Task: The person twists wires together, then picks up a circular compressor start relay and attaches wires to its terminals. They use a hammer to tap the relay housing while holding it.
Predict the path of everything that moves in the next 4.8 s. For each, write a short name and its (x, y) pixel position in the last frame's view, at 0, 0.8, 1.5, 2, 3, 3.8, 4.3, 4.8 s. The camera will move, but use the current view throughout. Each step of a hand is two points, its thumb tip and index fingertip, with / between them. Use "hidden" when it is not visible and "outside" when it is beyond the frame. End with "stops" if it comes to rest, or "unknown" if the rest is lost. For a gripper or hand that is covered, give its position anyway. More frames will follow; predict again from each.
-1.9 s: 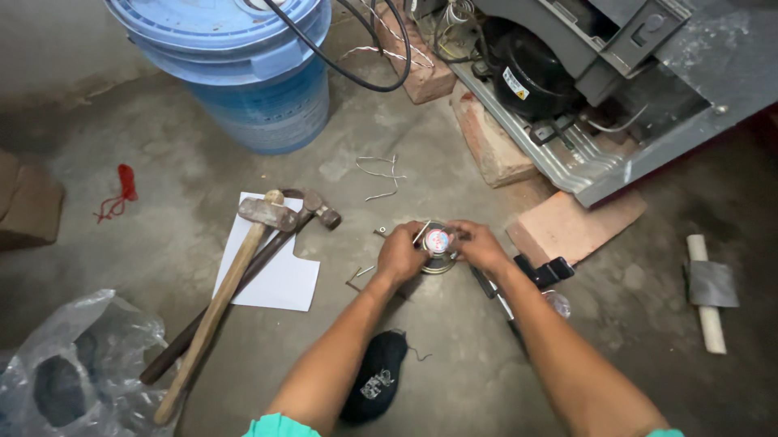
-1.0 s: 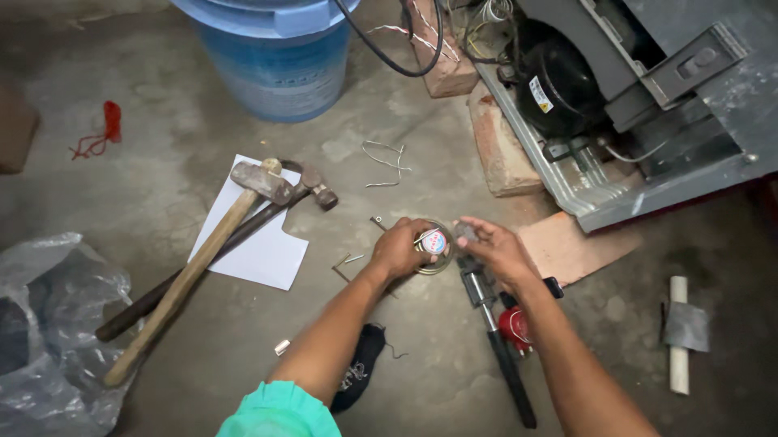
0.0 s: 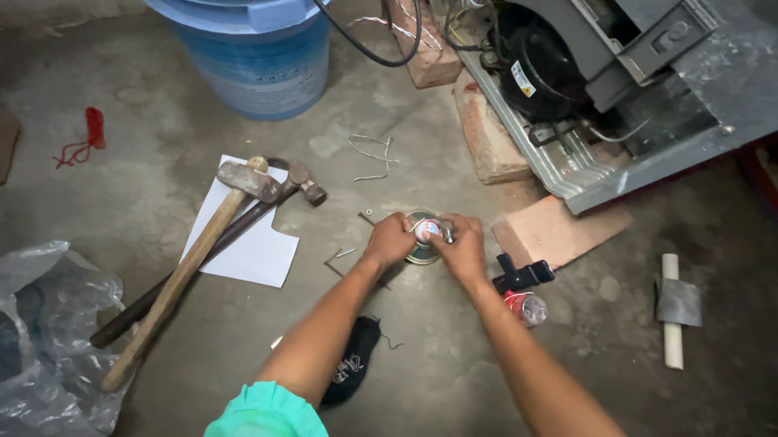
small round metal speaker-like part with sticker (relay): (424, 237) (414, 228) (390, 237) (398, 232) (403, 237) stops
black-handled screwdriver: (408, 231) (395, 232) (339, 224) (362, 232) (375, 226) (365, 225) stops
left hand: (407, 234)/(405, 233) (390, 236)/(388, 235) (366, 235)/(354, 224) (388, 236)/(382, 222) (400, 235)/(415, 205) (398, 243)/(402, 217) (400, 253)/(407, 222) (405, 252)/(415, 209)
right hand: (426, 238)/(439, 218) (420, 233)/(441, 195) (410, 243)/(407, 210) (407, 241)/(410, 210) (406, 243)/(420, 213) (401, 249)/(420, 213) (410, 250)/(420, 212) (406, 252)/(420, 214)

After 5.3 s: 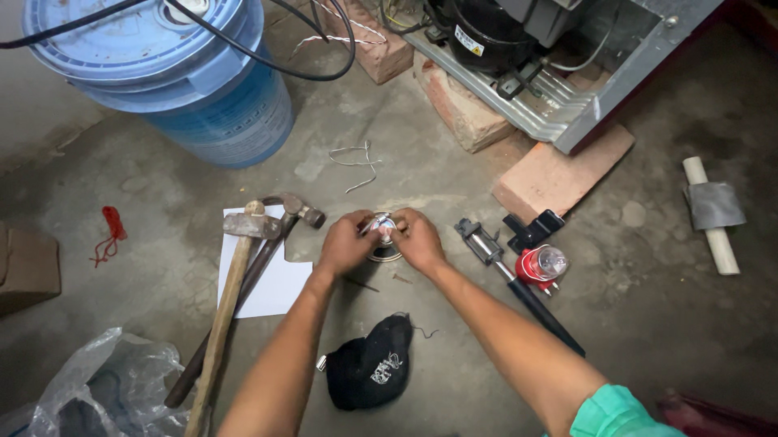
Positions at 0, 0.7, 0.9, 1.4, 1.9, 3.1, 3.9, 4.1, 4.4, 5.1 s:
black-handled screwdriver: (361, 232) (353, 235) (351, 240) (352, 244) (363, 251) stops
left hand: (379, 233)/(372, 219) (380, 233)/(379, 224) (384, 233)/(381, 223) (370, 238)/(364, 222) (388, 238)/(389, 224) (384, 237)/(383, 226) (388, 243)/(385, 232) stops
right hand: (390, 233)/(395, 220) (396, 229)/(394, 222) (395, 227)/(398, 219) (400, 237)/(399, 217) (401, 235)/(404, 226) (398, 247)/(396, 215) (401, 249)/(407, 208) (404, 243)/(404, 207) (399, 232)/(404, 213) (405, 228)/(408, 219)

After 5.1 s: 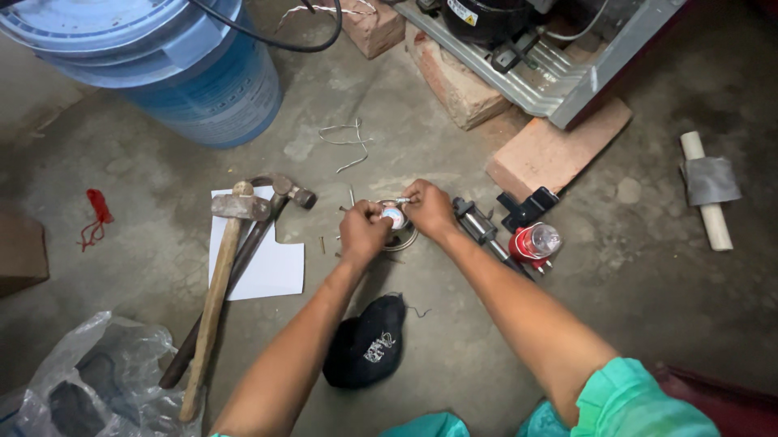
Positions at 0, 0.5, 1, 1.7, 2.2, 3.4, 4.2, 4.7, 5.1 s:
small round metal speaker-like part with sticker (relay): (394, 223) (394, 222) (394, 222) (394, 224) (394, 223) (397, 179) (383, 178) (385, 198) (386, 201)
left hand: (387, 218)/(380, 210) (384, 227)/(383, 219) (394, 228)/(385, 210) (401, 238)/(386, 209) (401, 236)/(386, 207) (392, 194)/(382, 182) (391, 204)/(366, 162) (391, 220)/(376, 179) (387, 219)/(372, 178)
right hand: (405, 204)/(408, 195) (401, 207)/(404, 200) (402, 205)/(404, 196) (403, 206)/(406, 201) (404, 212)/(413, 205) (407, 177)/(403, 169) (395, 175)/(388, 171) (390, 189)/(381, 185) (380, 198)/(384, 171)

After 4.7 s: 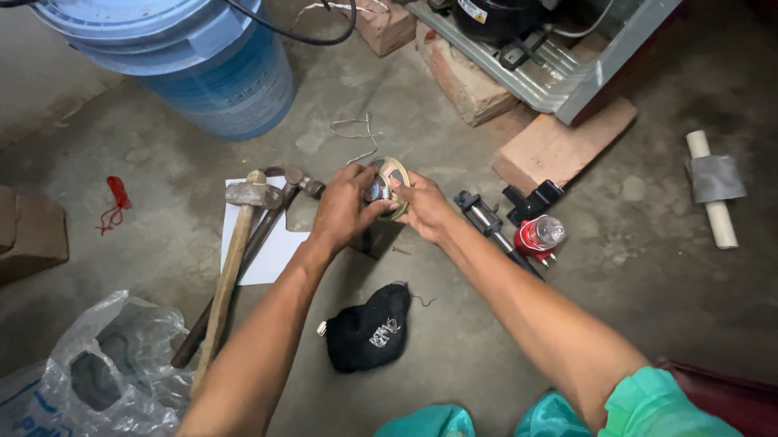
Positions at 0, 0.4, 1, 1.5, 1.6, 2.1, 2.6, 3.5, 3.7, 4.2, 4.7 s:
small round metal speaker-like part with sticker (relay): (388, 188) (389, 191) (394, 193) (407, 192) (414, 194) (406, 200) (407, 205) stops
left hand: (393, 208)/(379, 168) (389, 208)/(376, 168) (396, 212)/(382, 175) (387, 205)/(367, 180) (371, 204)/(362, 188) (369, 198)/(373, 194) (368, 200)/(375, 196) (399, 202)/(404, 187) (397, 203)/(404, 192) (403, 208)/(402, 188) (407, 207)/(403, 187)
right hand: (393, 180)/(384, 176) (384, 188)/(388, 163) (405, 180)/(393, 168) (408, 188)/(414, 162) (413, 190)/(422, 162) (408, 200)/(412, 175) (417, 189)/(410, 180) (418, 191)/(416, 182) (418, 191)/(416, 183) (422, 198)/(423, 192) (416, 203)/(413, 191)

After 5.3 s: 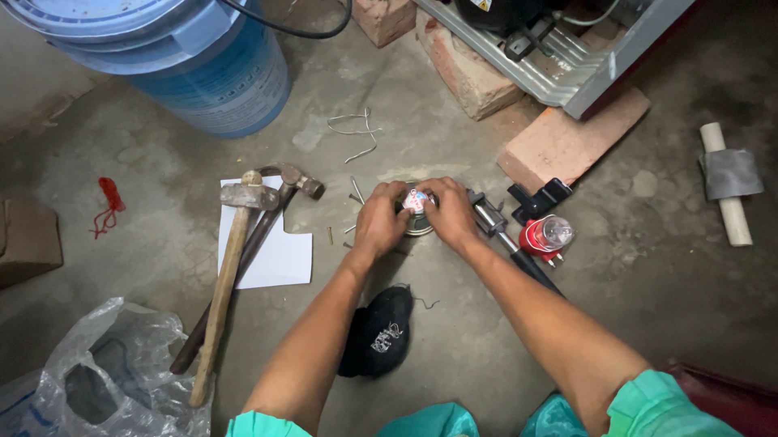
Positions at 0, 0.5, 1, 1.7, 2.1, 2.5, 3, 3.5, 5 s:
left hand: (410, 212)/(407, 187) (416, 220)/(409, 187) (415, 215)/(394, 171) (424, 220)/(416, 190) (420, 214)/(416, 182) (381, 221)/(389, 211) (375, 209)/(378, 203) (402, 206)/(414, 195) (409, 208)/(413, 197)
right hand: (425, 202)/(420, 189) (416, 203)/(417, 192) (410, 200)/(407, 189) (430, 193)/(424, 184) (428, 193)/(423, 184) (420, 210)/(422, 181) (413, 224)/(412, 190) stops

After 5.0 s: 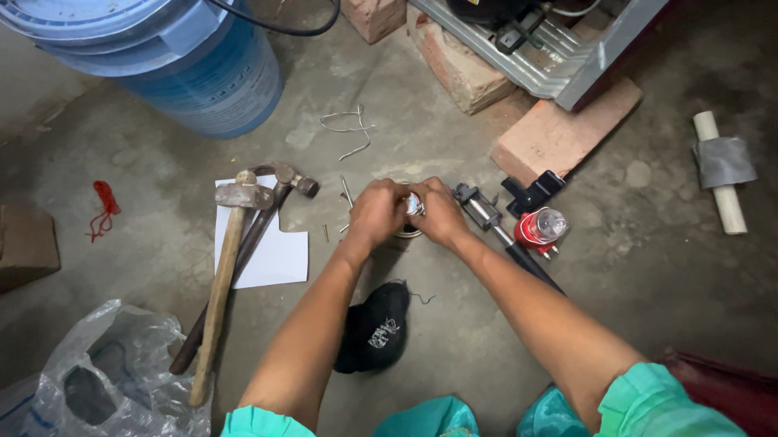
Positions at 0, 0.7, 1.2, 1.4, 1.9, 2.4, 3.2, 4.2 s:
small round metal speaker-like part with sticker (relay): (412, 209) (419, 211) (420, 208) (421, 208) (414, 200) (413, 152) (411, 161) (403, 161)
left hand: (404, 203)/(408, 192) (411, 209)/(418, 196) (411, 212)/(419, 194) (410, 210)/(416, 194) (396, 197)/(405, 179) (397, 155)/(400, 141) (405, 158)/(403, 149) (394, 160)/(393, 148)
right hand: (411, 217)/(408, 187) (423, 216)/(419, 172) (420, 215)/(420, 172) (426, 213)/(420, 171) (418, 178)/(417, 172) (420, 135)/(404, 135) (421, 140)/(406, 140) (416, 141)/(400, 143)

